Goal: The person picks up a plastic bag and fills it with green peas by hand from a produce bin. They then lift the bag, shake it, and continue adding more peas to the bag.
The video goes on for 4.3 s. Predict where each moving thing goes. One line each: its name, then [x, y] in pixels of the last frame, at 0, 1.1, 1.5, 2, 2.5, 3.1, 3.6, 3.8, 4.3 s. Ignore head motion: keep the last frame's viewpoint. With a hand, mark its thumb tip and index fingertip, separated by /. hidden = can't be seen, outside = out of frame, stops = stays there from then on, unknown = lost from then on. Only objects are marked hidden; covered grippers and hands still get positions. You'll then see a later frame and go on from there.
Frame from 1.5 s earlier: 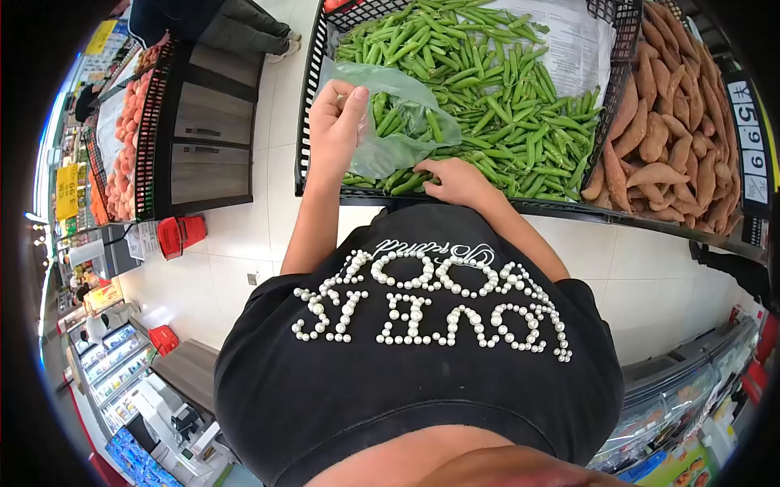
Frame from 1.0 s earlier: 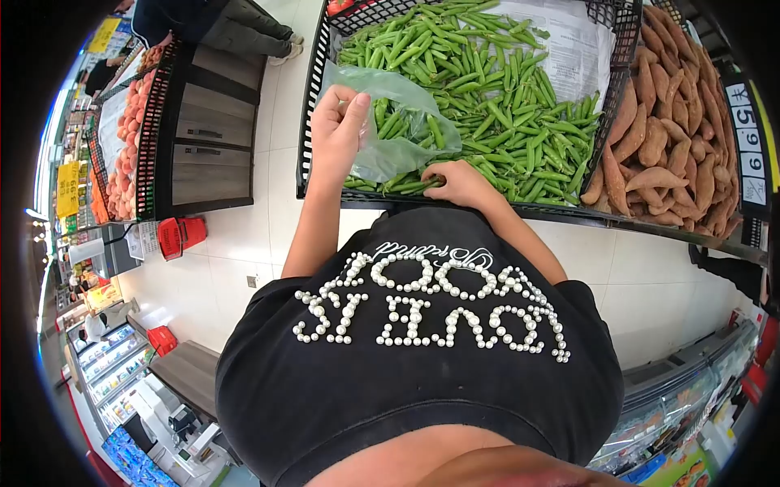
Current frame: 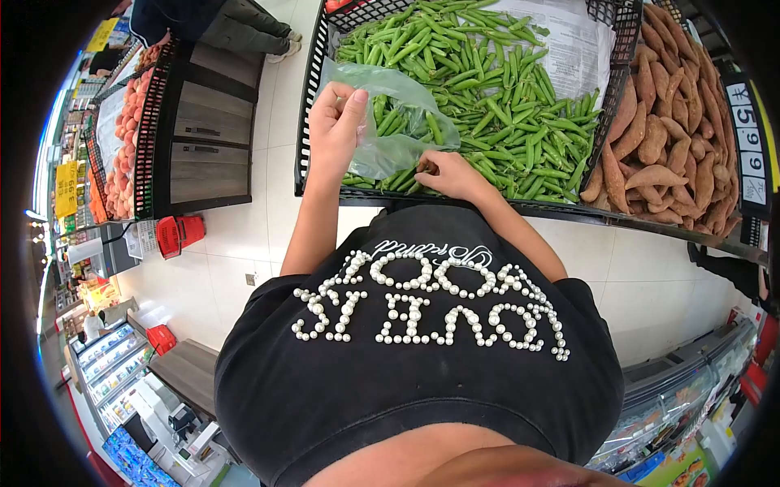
few green pea pods: [412, 178] [424, 169] [373, 110] hidden hidden hidden hidden hidden hidden
left hand: [361, 91]/[357, 105] [358, 90]/[354, 104] [348, 83]/[352, 93] [290, 122]/[300, 136] [329, 129]/[345, 141] [281, 93]/[282, 110] [407, 157]/[403, 170] [437, 167]/[438, 162] [420, 177]/[428, 181]
right hand: [420, 180]/[422, 164] [441, 171]/[434, 161] [382, 116]/[377, 105] [397, 147]/[395, 125] [439, 170]/[450, 155] [433, 94]/[426, 107] [543, 116]/[555, 145] [535, 158]/[546, 166] [524, 112]/[548, 123]

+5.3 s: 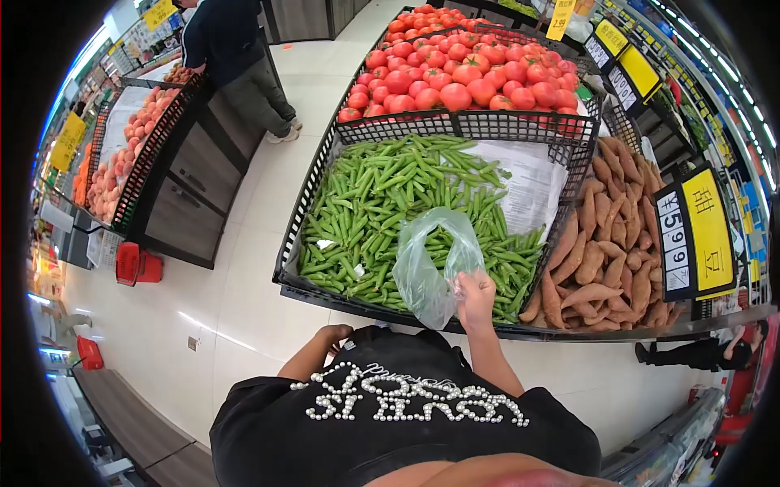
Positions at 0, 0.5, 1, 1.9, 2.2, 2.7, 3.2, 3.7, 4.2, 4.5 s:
left hand: [357, 334]/[348, 339] [353, 328]/[348, 336] [346, 324]/[344, 330] [345, 328]/[346, 326] [367, 314]/[373, 314] [436, 257]/[443, 246] [456, 258]/[456, 239] [426, 261]/[433, 233] [357, 243]/[354, 237] [400, 271]/[400, 249]
right hand: [462, 273]/[466, 282] [458, 270]/[459, 274] [458, 273]/[461, 277] [465, 273]/[473, 286] [485, 263]/[495, 279] [466, 264]/[483, 278] [455, 287]/[469, 295] [424, 293]/[423, 274] [464, 319]/[480, 288] [439, 300]/[468, 272]

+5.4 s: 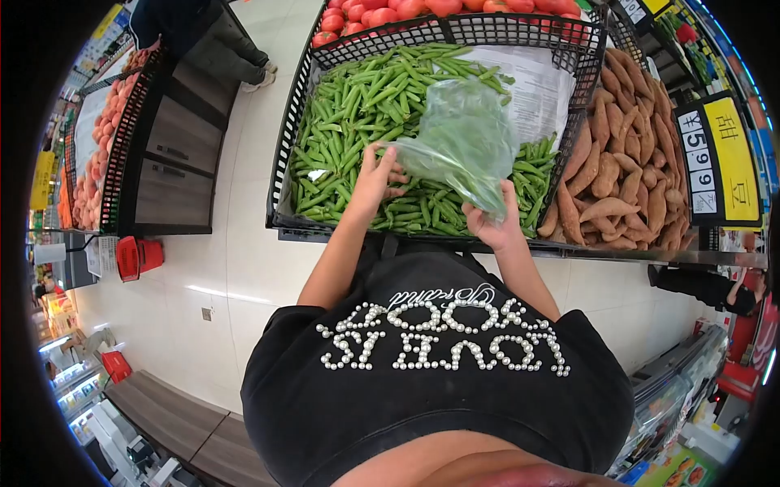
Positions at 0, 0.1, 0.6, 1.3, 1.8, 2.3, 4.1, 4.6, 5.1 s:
left hand: [396, 151]/[393, 145] [400, 155]/[403, 156] [370, 127]/[376, 128] [372, 112]/[375, 110] [425, 7]/[422, 4] outside unknown
right hand: [502, 178]/[477, 174] [503, 184]/[478, 182] [550, 185]/[523, 168] [503, 176]/[507, 164] [609, 81]/[604, 82] [706, 50]/[701, 48] unknown

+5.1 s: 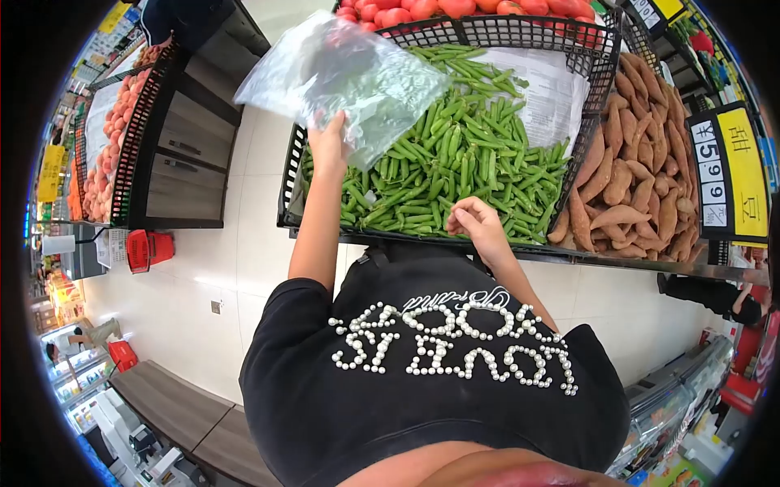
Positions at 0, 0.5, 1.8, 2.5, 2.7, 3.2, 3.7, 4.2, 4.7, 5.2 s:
handful of green pea pods: hidden hidden [522, 181] [485, 179] [446, 172] [352, 167] [327, 146] hidden hidden hidden
left hand: [345, 113]/[325, 107] [394, 163]/[374, 140] [389, 162]/[378, 157] [409, 155]/[404, 151] [414, 153]/[412, 150] [463, 205]/[465, 199] [458, 193]/[459, 189] [391, 168]/[392, 168] [355, 159]/[361, 160] [357, 159]/[361, 160]
right hand: [459, 210]/[456, 209] [441, 174]/[462, 127] [546, 165]/[531, 156] [515, 149]/[486, 143] [464, 138]/[437, 140] [368, 137]/[345, 143] [338, 119]/[327, 120] [467, 118]/[467, 103] [427, 157]/[443, 112] [436, 180]/[437, 150]

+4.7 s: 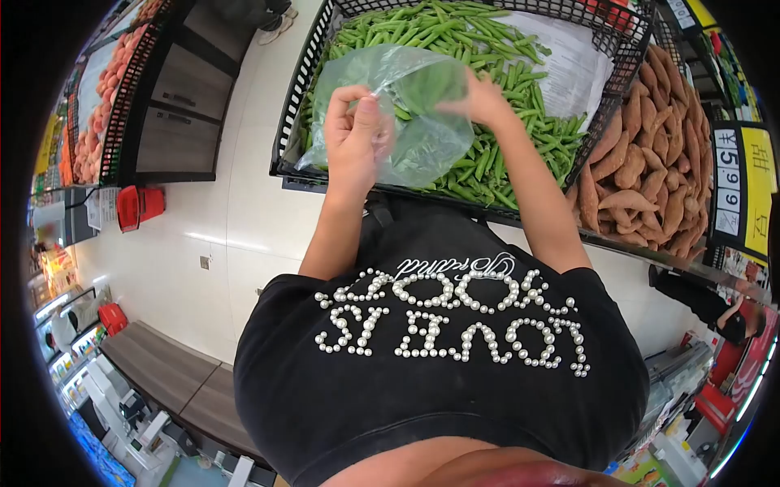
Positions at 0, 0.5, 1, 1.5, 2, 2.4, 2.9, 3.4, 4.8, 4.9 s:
handful of green pea pods: hidden hidden [526, 104] [561, 108] [452, 86] hidden hidden hidden hidden hidden
left hand: [366, 97]/[372, 99] [367, 98]/[372, 100] [379, 102]/[383, 105] [420, 101]/[422, 102] [396, 65]/[398, 68] [415, 60]/[416, 63] [451, 112]/[455, 111] [337, 110]/[352, 114] [414, 136]/[409, 133] [387, 105]/[391, 117]
right hand: [440, 110]/[460, 66] [446, 135]/[451, 104] [508, 102]/[524, 86] [576, 98]/[582, 79] [422, 100]/[453, 81] [381, 132]/[376, 101] [357, 122]/[345, 117] [468, 117]/[480, 102] [504, 98]/[505, 111] [498, 112]/[510, 103]

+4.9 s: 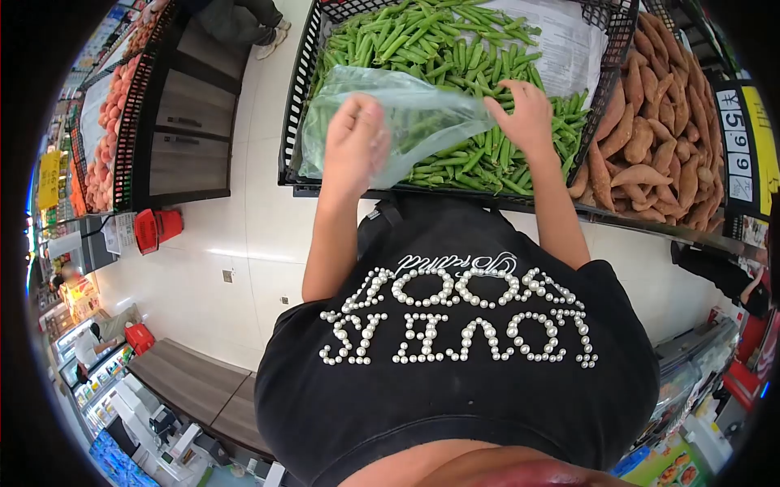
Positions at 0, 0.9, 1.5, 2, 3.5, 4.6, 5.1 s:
handful of green pea pods: hidden hidden [496, 125] [536, 120] hidden hidden hidden
left hand: [375, 104]/[381, 115] [390, 86]/[368, 97] [382, 89]/[382, 113] [409, 65]/[412, 88] [326, 104]/[347, 117] [348, 104]/[364, 121] [348, 108]/[367, 126]
right hand: [494, 97]/[506, 87] [476, 148]/[490, 106] [495, 138]/[498, 104] [551, 122]/[524, 85] [483, 141]/[492, 118] [460, 179]/[451, 142] [463, 176]/[449, 144]

